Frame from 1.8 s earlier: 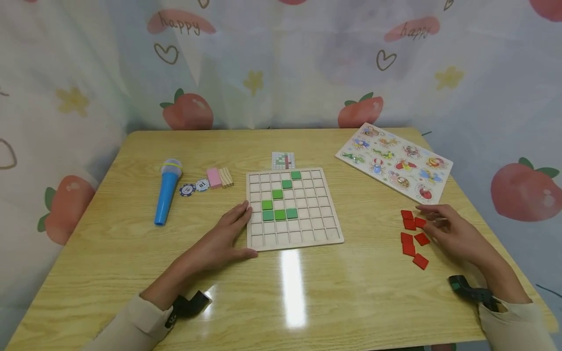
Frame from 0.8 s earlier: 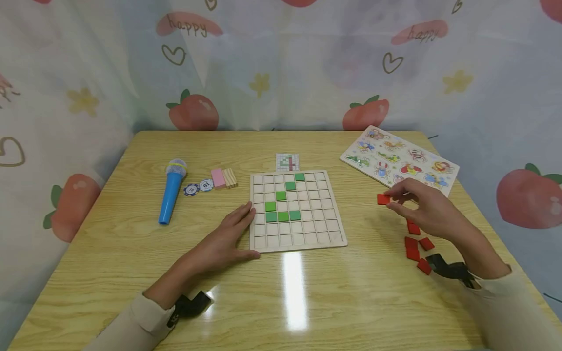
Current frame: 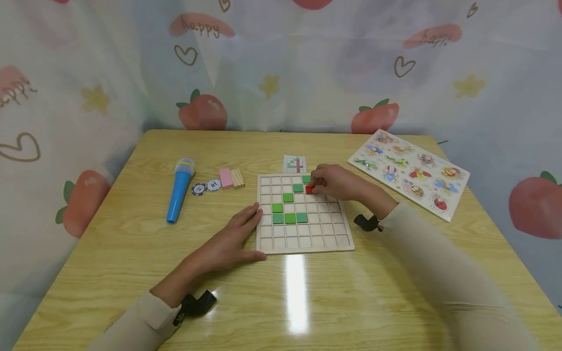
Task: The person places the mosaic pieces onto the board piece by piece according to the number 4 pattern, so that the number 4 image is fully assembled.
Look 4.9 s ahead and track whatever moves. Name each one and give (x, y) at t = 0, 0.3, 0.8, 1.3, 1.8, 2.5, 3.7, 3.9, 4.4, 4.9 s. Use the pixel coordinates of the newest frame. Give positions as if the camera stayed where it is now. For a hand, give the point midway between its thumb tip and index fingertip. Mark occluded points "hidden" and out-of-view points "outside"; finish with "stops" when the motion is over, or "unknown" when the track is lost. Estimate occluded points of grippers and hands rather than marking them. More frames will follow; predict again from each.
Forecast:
red square mosaic tile: (435, 274) (435, 274) (435, 274) (435, 274) (435, 274) (435, 274) (378, 214) (342, 203) (308, 196) (309, 195)
right hand: (315, 191) (313, 192) (327, 188) (453, 212) (432, 231) (438, 258) (383, 221) (347, 209) (313, 201) (317, 195)

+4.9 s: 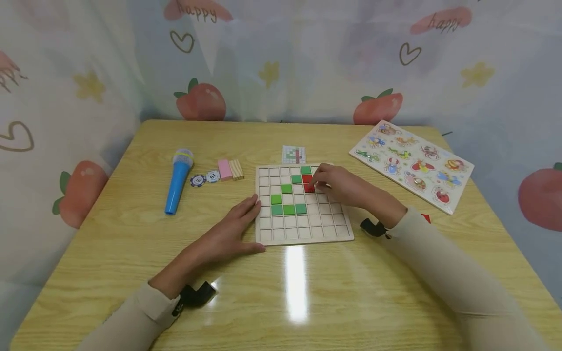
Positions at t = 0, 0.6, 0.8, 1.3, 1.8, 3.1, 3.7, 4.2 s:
red square mosaic tile: (436, 242) (436, 242) (436, 242) (436, 242) (436, 242) (433, 236) (392, 200) (333, 192)
right hand: (317, 188) (450, 213) (479, 221) (458, 225) (444, 233) (442, 240) (400, 206) (339, 196)

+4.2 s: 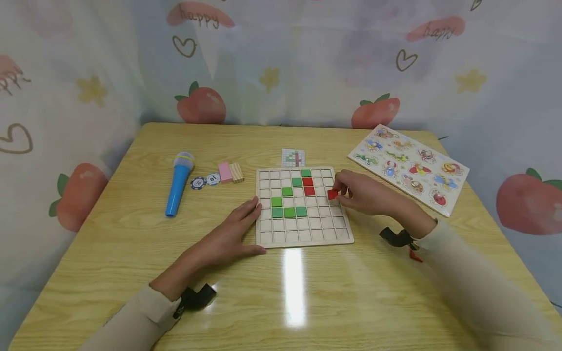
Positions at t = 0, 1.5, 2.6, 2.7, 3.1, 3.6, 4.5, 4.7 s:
red square mosaic tile: (333, 194) (310, 201) stops
red square mosaic tile: (415, 256) (415, 256) (415, 256) (415, 256) (416, 253) (412, 241) (318, 211) (314, 211)
right hand: (339, 198) (330, 189) (437, 252) (434, 256) (424, 256) (418, 249) (322, 215) (317, 215)

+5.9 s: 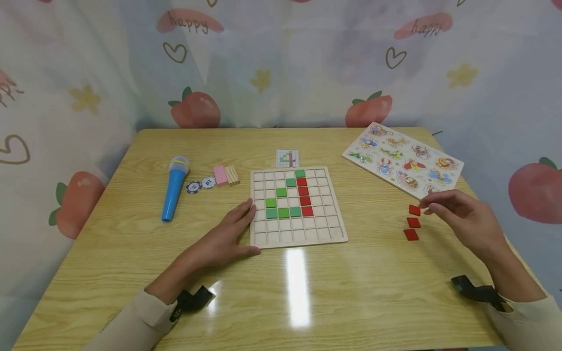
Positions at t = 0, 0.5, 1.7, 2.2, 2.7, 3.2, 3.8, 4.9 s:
red square mosaic tile: (414, 222) (414, 222) (415, 219) (350, 213) (309, 222) stops
right hand: (429, 205) (420, 222) (419, 220) (355, 218) (313, 227) (317, 227) (434, 217) (411, 237)

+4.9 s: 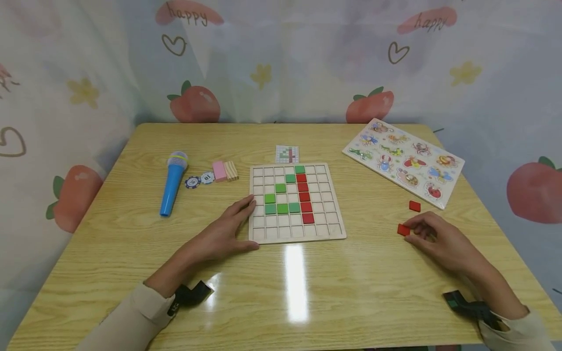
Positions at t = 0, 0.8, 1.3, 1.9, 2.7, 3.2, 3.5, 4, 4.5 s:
red square mosaic tile: (403, 230) (360, 225) (313, 232) stops
red square mosaic tile: (414, 206) (414, 206) (414, 206) (414, 206) (414, 206) (414, 205) (415, 205) (394, 200) (321, 206)
right hand: (410, 235) (366, 230) (317, 239) (320, 234) (423, 202) (417, 207) (419, 208) (399, 206) (329, 211)

